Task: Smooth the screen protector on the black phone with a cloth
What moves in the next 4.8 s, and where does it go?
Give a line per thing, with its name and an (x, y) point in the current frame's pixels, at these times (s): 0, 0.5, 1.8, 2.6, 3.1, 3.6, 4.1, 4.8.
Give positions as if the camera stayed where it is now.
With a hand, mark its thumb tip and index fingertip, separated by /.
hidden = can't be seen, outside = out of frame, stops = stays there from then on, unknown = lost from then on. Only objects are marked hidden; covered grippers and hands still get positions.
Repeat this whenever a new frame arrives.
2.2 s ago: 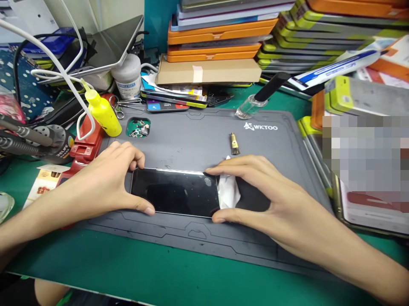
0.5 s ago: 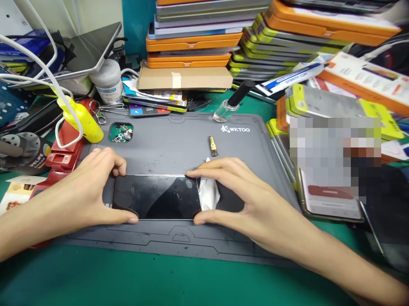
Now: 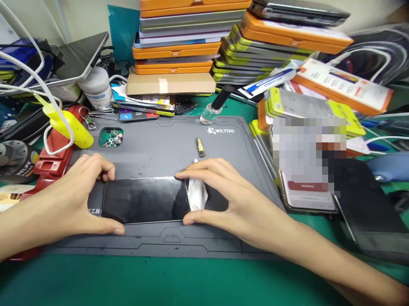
left hand: (119, 219)/(107, 182) (114, 220)/(108, 182) (116, 218)/(126, 179) (117, 219)/(129, 179) (113, 217)/(127, 178) stops
right hand: (178, 218)/(174, 181) (179, 219)/(173, 180) (182, 219)/(175, 179) (187, 214)/(175, 178) (189, 209)/(175, 178) stops

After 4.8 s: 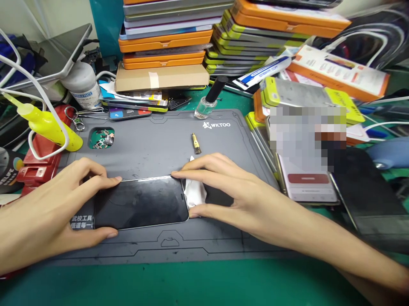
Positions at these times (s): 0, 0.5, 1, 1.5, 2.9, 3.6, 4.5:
right hand: (186, 211)/(170, 179) (186, 211)/(170, 179) (187, 209)/(171, 178) (187, 209)/(170, 178) (185, 191)/(172, 181) (179, 198)/(173, 182) (167, 183)/(170, 183)

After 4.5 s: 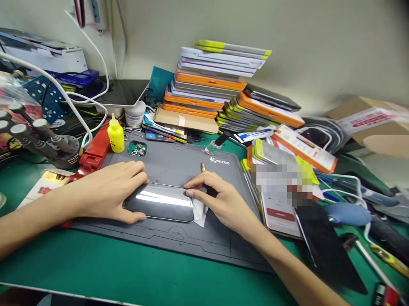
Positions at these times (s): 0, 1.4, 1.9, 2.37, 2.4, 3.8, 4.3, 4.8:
right hand: (185, 188)/(185, 190) (184, 187)/(184, 190) (188, 214)/(184, 187) (188, 208)/(184, 189) (189, 206)/(184, 188) (187, 211)/(185, 189) stops

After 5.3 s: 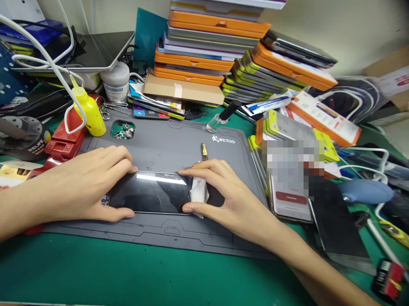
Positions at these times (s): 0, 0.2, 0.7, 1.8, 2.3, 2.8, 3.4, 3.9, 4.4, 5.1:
small white cloth: (199, 192) (199, 192) (199, 192) (176, 199) (164, 193) (168, 196) (124, 193) (110, 197) (136, 195) (110, 185)
left hand: (132, 209)/(130, 178) (132, 210)/(130, 178) (136, 213)/(130, 178) (98, 122)/(86, 158) (99, 121)/(86, 162) (104, 129)/(87, 159) (107, 130)/(88, 159) stops
right hand: (180, 205)/(179, 175) (181, 205)/(179, 176) (183, 201)/(178, 176) (184, 197)/(170, 196) (175, 214)/(155, 205) (179, 216)/(159, 207) (138, 216)/(122, 209) (121, 218)/(108, 212) (147, 212)/(131, 205) (112, 204)/(106, 193)

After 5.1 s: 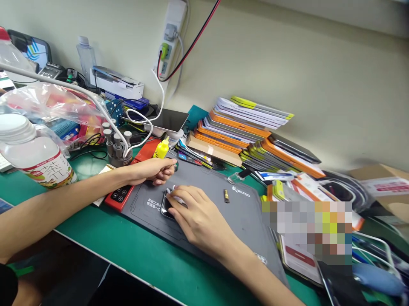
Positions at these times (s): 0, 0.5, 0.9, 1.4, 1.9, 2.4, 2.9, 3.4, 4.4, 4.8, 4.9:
small white cloth: (172, 192) (177, 191) (199, 199) (207, 214) (168, 201) (169, 190) (170, 190) (213, 226) (222, 202) stops
left hand: (184, 160)/(165, 172) (182, 160)/(164, 171) (186, 159)/(164, 171) (180, 161)/(165, 173) (180, 160)/(165, 171) (181, 160)/(165, 171) (182, 161)/(165, 173) (181, 162)/(166, 172) (179, 187)/(182, 187) (179, 185)/(181, 186) (184, 179)/(182, 184)
right hand: (173, 204)/(166, 197) (183, 203)/(172, 195) (204, 214)/(192, 204) (212, 231)/(197, 217) (172, 221)/(163, 209) (172, 204)/(166, 195) (171, 206)/(166, 197) (220, 246)/(206, 230) (223, 218)/(216, 207) (223, 227)/(211, 218) (225, 229)/(212, 220)

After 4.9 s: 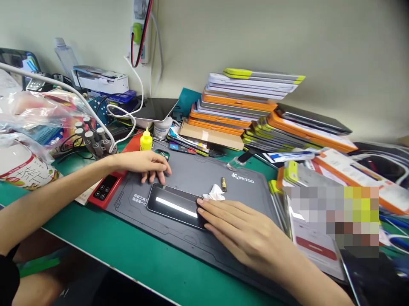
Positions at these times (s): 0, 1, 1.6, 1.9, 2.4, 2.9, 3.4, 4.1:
small white cloth: (215, 194) (215, 194) (215, 194) (218, 196) (207, 217) (207, 224) (204, 208) (158, 187)
left hand: (168, 173)/(169, 178) (179, 173)/(173, 186) (178, 172)/(174, 186) (179, 169)/(172, 185) (178, 168)/(169, 184) (175, 162)/(172, 177) (175, 156)/(155, 170) (168, 149)/(151, 162)
right hand: (210, 223)/(197, 214) (213, 226)/(203, 216) (220, 218)/(213, 212) (224, 197)/(220, 194) (206, 216)/(210, 221) (200, 218)/(208, 226) (195, 203)/(202, 209) (151, 186)/(156, 186)

